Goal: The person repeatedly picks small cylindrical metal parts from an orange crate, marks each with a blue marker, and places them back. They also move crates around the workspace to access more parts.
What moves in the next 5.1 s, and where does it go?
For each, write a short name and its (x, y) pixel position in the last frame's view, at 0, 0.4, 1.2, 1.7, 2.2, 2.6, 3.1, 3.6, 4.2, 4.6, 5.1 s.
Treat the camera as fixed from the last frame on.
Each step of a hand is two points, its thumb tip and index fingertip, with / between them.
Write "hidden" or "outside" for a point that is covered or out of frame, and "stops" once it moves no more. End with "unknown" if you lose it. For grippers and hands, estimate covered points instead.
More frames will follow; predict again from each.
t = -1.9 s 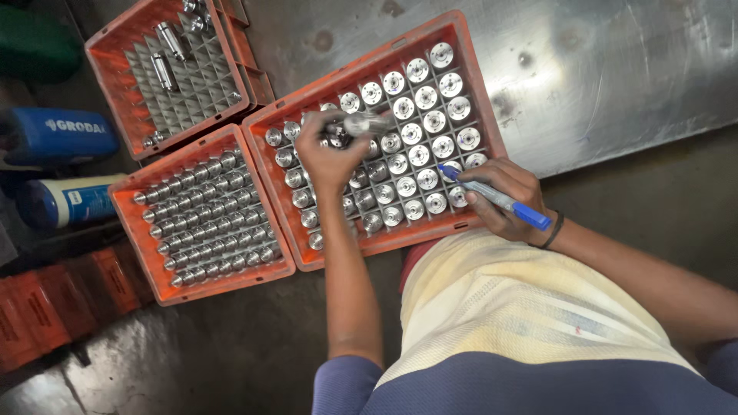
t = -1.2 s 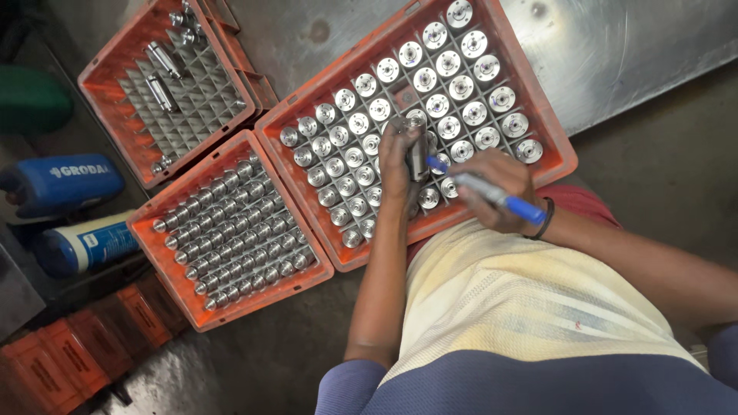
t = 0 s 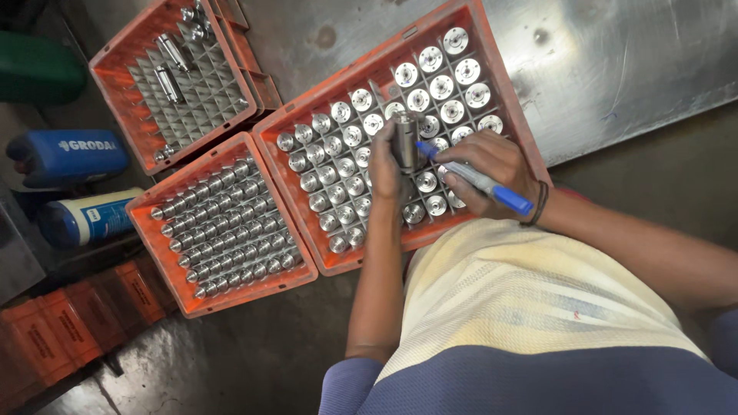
blue marker: (475, 179) (478, 192) (485, 171) (469, 196) (469, 186) (467, 182) (456, 193) (457, 204) (470, 180) (445, 201) (448, 211)
cylindrical metal part: (406, 143) (408, 151) (386, 87) stops
cylindrical metal part: (361, 100) (361, 100) (351, 108) (400, 148) (364, 121) (365, 99) stops
cylindrical metal part: (374, 124) (374, 124) (374, 124) (374, 124) (374, 124) (375, 124) (398, 147) (390, 153) (378, 122) stops
cylindrical metal part: (353, 135) (353, 135) (353, 135) (353, 135) (353, 135) (353, 135) (353, 135) (353, 135) (345, 140) (387, 155) (382, 163)
left hand: (385, 122)/(410, 115) (405, 132)/(406, 116) (352, 110)/(334, 97) (379, 125)/(414, 123) (371, 118)/(362, 114) (385, 137)/(362, 128) (378, 131)/(396, 116) (379, 135)/(392, 115) (359, 145)/(336, 133) (369, 140)/(394, 133) (374, 143)/(380, 133)
right hand: (448, 176)/(444, 161) (452, 188)/(447, 178) (455, 168)/(452, 153) (443, 191)/(437, 178) (441, 182)/(437, 170) (441, 178)/(438, 164) (432, 189)/(427, 175) (434, 204)/(428, 189) (442, 178)/(439, 164) (422, 198)/(415, 184) (427, 211)/(418, 199)

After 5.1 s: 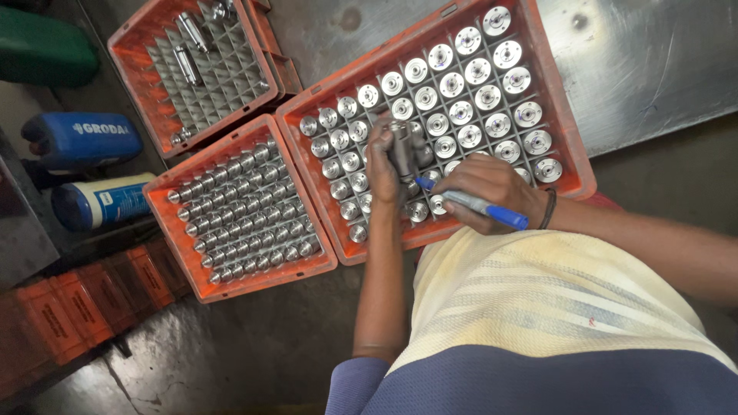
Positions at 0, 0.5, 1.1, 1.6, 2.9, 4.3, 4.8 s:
blue marker: (472, 203) (482, 178) (464, 197) (469, 195) (467, 203) (464, 196) (465, 185)
cylindrical metal part: (402, 152) (394, 139) (383, 119) stops
cylindrical metal part: (369, 96) (366, 98) (408, 143) (398, 147) (373, 94) stops
cylindrical metal part: (347, 107) (347, 107) (347, 107) (347, 107) (408, 152) (353, 105) (353, 105)
cylindrical metal part: (359, 130) (359, 130) (359, 130) (359, 130) (359, 130) (397, 151) (360, 134)
left hand: (394, 132)/(401, 121) (382, 108)/(355, 95) (388, 122)/(414, 116) (384, 124)/(392, 113) (404, 134)/(400, 126) (377, 135)/(391, 120) (374, 131)/(363, 121)
right hand: (449, 203)/(441, 190) (455, 178)/(451, 165) (442, 194)/(433, 182) (448, 195)/(440, 183) (448, 203)/(440, 192) (439, 194)/(430, 186) (436, 186)/(431, 174)

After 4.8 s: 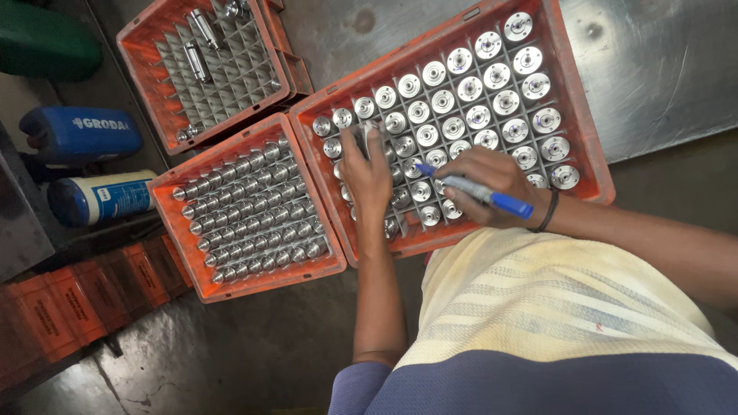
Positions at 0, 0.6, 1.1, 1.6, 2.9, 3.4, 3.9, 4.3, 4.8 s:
blue marker: (475, 190) (480, 185) (469, 195) (465, 191) (456, 206) (464, 201) (464, 187) (478, 173) (454, 217)
cylindrical metal part: (344, 143) (335, 146) (398, 162) (350, 147) hidden (354, 138) stops
cylindrical metal part: (343, 118) (343, 118) (343, 118) (343, 118) (372, 156) (395, 165) (344, 116) stops
cylindrical metal part: (322, 126) (322, 126) (322, 126) (322, 126) (322, 126) (322, 126) (323, 125) (302, 135) (395, 169)
left hand: (382, 134)/(371, 123) (345, 146)/(326, 130) (378, 142)/(390, 135) (365, 151)/(338, 137) (345, 134)/(366, 118) (395, 144)/(393, 134) (352, 138)/(319, 112) (319, 133)/(299, 125) (370, 152)/(393, 139)
right hand: (446, 190)/(441, 178) (449, 185)/(444, 171) (442, 198)/(434, 183) (438, 192)/(430, 180) (436, 205)/(429, 195) (440, 200)/(433, 190) (439, 190)/(431, 178) (449, 171)/(444, 160) (435, 218)/(424, 208)

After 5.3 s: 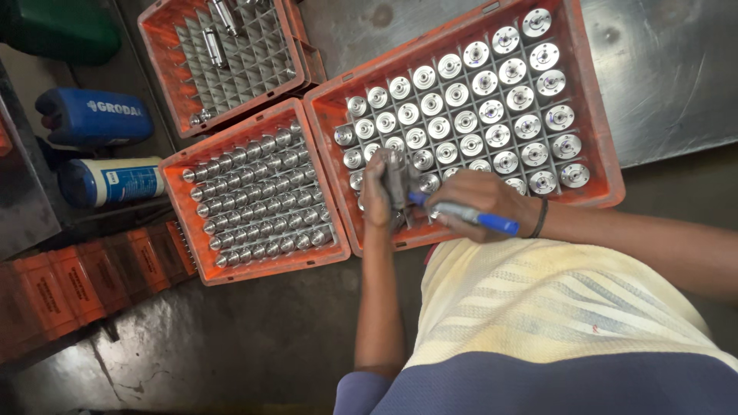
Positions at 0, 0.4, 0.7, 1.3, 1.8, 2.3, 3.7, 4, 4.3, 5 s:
blue marker: (464, 212) (478, 187) (483, 182) (490, 173) (471, 212) (466, 199) (599, 178) (615, 171) (562, 193) (582, 189)
cylindrical metal part: (397, 180) (404, 218) (408, 222) (408, 222) (408, 222) (408, 222) hidden hidden hidden hidden
cylindrical metal part: (344, 135) (344, 135) (344, 135) (310, 153) (399, 167) (350, 148) hidden hidden hidden hidden
cylindrical metal part: hidden hidden hidden hidden hidden hidden (451, 141) (449, 141) (475, 149) (461, 146)
left hand: (382, 160)/(400, 151) (404, 228)/(398, 209) (376, 192)/(362, 189) (306, 158)/(291, 131) (376, 147)/(400, 139) (357, 136)/(355, 136) (484, 149)/(458, 137) (457, 146)/(435, 131) (456, 125)/(479, 123) (476, 154)/(455, 133)
right hand: (442, 215)/(434, 208) (451, 189)/(444, 176) (456, 182)/(451, 167) (459, 172)/(456, 157) (445, 214)/(442, 208) (440, 200)/(434, 190) (566, 166)/(560, 154) (578, 159)/(572, 146) (531, 190)/(529, 177) (550, 182)/(546, 165)

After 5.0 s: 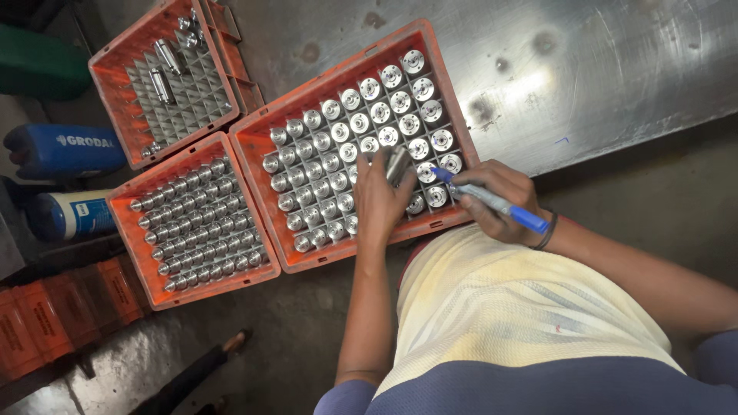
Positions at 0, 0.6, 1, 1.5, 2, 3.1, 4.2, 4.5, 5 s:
blue marker: (490, 199) (498, 198) (477, 211) (490, 192) (510, 179) (476, 206) (507, 188) (482, 197) (481, 224)
cylindrical metal part: hidden (395, 145) (420, 159) (402, 150) hidden hidden hidden hidden hidden
cylindrical metal part: hidden hidden hidden hidden hidden hidden (408, 169) (420, 159) (423, 171)
left hand: (410, 171)/(391, 153) (398, 143)/(385, 135) (403, 139)/(427, 141) (407, 145)/(397, 144) (445, 149)/(422, 137) (406, 128)/(433, 129) (421, 181)/(403, 166) (407, 140)/(428, 140) (414, 152)/(423, 149)
right hand: (463, 195)/(459, 180) (472, 191)/(468, 176) (456, 206)/(450, 196) (466, 188)/(460, 175) (484, 171)/(481, 158) (456, 201)/(455, 190) (480, 180)/(477, 167) (456, 194)/(454, 179) (457, 220)/(454, 208)

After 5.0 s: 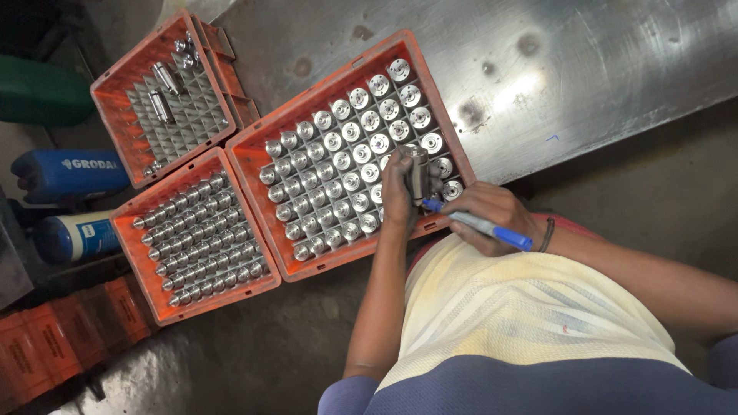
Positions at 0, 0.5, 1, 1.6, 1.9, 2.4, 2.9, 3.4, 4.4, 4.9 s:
blue marker: (477, 225) (509, 196) (482, 220) (489, 226) (517, 201) (491, 227) (479, 232) (521, 201) (485, 228) (525, 200)
cylindrical metal part: hidden (422, 172) (425, 157) (429, 173) (433, 161) stops
cylindrical metal part: hidden hidden hidden hidden (430, 198) (408, 179) (421, 180) (425, 197) stops
cylindrical metal part: (452, 190) (452, 190) (452, 190) (452, 190) (452, 190) (452, 190) (452, 190) (452, 190) (422, 184) (437, 185)
left hand: (408, 157)/(417, 154) (460, 178)/(429, 172) (413, 140)/(429, 133) (418, 156)/(429, 147) (422, 182)/(416, 156) (401, 171)/(406, 156) (419, 159)/(410, 152) (437, 202)/(431, 192) (413, 156)/(414, 152) (414, 181)/(426, 167)
right hand: (453, 222)/(450, 210) (483, 189)/(479, 176) (459, 217)/(456, 207) (466, 224)/(461, 212) (488, 193)/(486, 178) (466, 223)/(461, 211) (457, 233)/(450, 219) (492, 194)/(489, 181) (458, 229)/(454, 218) (495, 191)/(492, 180)

